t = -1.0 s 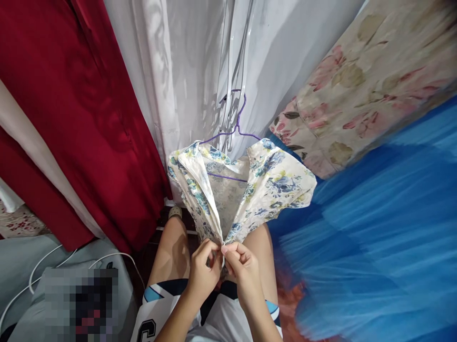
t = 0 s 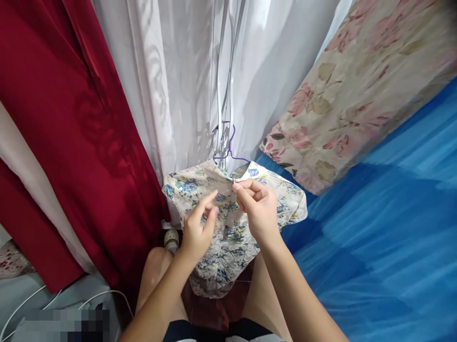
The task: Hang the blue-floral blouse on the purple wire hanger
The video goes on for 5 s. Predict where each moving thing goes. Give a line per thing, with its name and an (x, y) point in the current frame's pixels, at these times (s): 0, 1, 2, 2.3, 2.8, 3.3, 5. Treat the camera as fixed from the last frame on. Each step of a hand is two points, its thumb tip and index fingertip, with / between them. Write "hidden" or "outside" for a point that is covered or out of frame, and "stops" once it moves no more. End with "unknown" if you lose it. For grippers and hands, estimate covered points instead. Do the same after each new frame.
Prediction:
white blouse with blue floral print: (228, 220) (234, 211) (249, 239) (254, 247) (258, 284) (236, 276) (228, 220)
left hand: (218, 213)/(218, 197) (165, 184)/(166, 187) (251, 295)/(261, 277) (239, 269)/(255, 264) (253, 249)/(264, 249) (178, 232)/(182, 231) (187, 171)/(192, 174)
right hand: (235, 185)/(236, 193) (231, 224)/(237, 233) (255, 244)/(226, 249) (245, 282)/(231, 271) (251, 319)/(241, 303) (264, 258)/(260, 259) (287, 182)/(287, 196)

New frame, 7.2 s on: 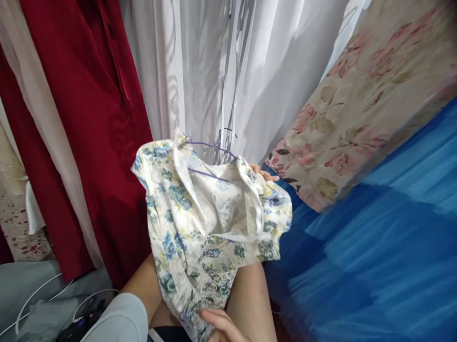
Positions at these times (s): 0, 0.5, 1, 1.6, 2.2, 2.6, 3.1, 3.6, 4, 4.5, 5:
white blouse with blue floral print: hidden (206, 245) (206, 239) (206, 243) (209, 231) (206, 233) (208, 213) (217, 204) (222, 210) (211, 221) (206, 221)

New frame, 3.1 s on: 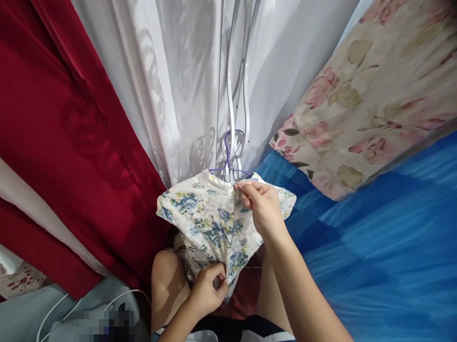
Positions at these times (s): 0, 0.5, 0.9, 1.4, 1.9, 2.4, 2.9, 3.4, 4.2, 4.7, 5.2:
white blouse with blue floral print: (223, 223) (240, 221) (247, 229) (237, 246) (225, 236) (240, 263) outside (280, 254) (225, 231) (230, 243) (243, 244)
purple wire hanger: (228, 171) (228, 171) (228, 171) (228, 171) (228, 171) (228, 171) (228, 171) (228, 171) (228, 171) (218, 171) (224, 163)
left hand: (225, 283)/(226, 286) (229, 224)/(225, 213) (239, 211)/(242, 197) (244, 206)/(247, 206) unknown
right hand: (240, 186)/(237, 194) (246, 205)/(245, 213) (252, 208)/(252, 216) (244, 211)/(249, 220) (232, 253)/(236, 259) (238, 275)/(235, 267) (263, 313)/(258, 310) (290, 197)/(291, 195) (267, 204)/(255, 194) unknown

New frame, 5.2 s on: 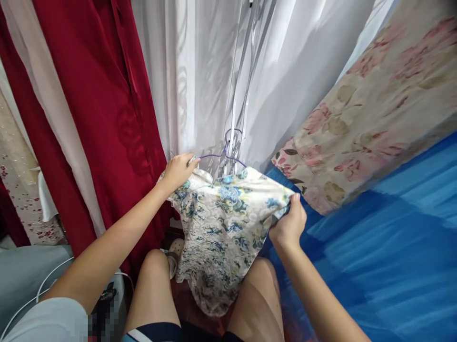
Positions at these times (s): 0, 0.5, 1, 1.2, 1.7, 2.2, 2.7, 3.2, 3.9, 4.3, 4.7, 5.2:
white blouse with blue floral print: (225, 226) (157, 267) (206, 224) (218, 215) (228, 233) (222, 231) (236, 222) (227, 223) (234, 216) (247, 214) (248, 224) (272, 254)
purple wire hanger: (223, 161) (168, 199) (236, 177) (239, 168) (242, 180) stops
left hand: (198, 162)/(194, 168) (190, 163)/(194, 181) (201, 187)/(212, 195) (191, 198)/(199, 204) (207, 263)/(201, 249) (200, 268)/(193, 253) (223, 289)/(227, 296) (223, 294)/(230, 295) (198, 166)/(200, 170) (198, 199)/(196, 207) (219, 214)/(218, 221) (268, 252)/(269, 259)
right hand: (296, 197)/(284, 202) (205, 258)/(202, 212) (268, 221)/(276, 190) (272, 206)/(278, 177) (264, 239)/(272, 218) (219, 263)/(221, 279) (230, 272)/(231, 292) (246, 184)/(244, 191) (233, 214)/(237, 223) (249, 224)/(251, 233) (255, 246)/(258, 258) (239, 263)/(237, 254)

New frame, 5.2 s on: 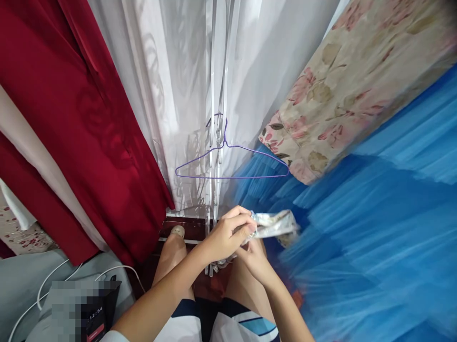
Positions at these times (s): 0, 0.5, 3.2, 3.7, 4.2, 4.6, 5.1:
white blouse with blue floral print: (261, 228) (232, 274) hidden hidden (196, 216) (195, 208) (203, 207)
purple wire hanger: (228, 160) (228, 160) hidden hidden (201, 158) stops
left hand: (255, 227)/(257, 233) (209, 269)/(204, 265) unknown
right hand: (230, 241)/(229, 233) (241, 252)/(249, 261) unknown

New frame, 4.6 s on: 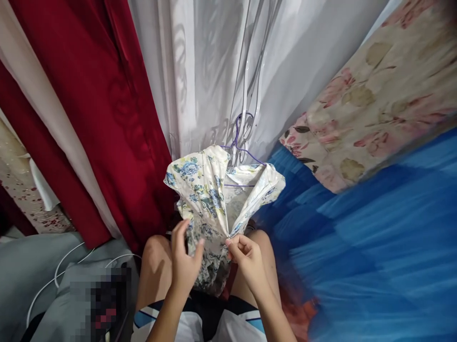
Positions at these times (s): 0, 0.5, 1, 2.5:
white blouse with blue floral print: (218, 204) (227, 205) (230, 211) (228, 205)
left hand: (200, 238)/(192, 222) (228, 251)/(231, 256) (235, 172)/(239, 168) (239, 171)/(242, 173)
right hand: (226, 238)/(232, 253) (238, 172)/(239, 183) (240, 172)/(243, 182) (243, 171)/(241, 180)

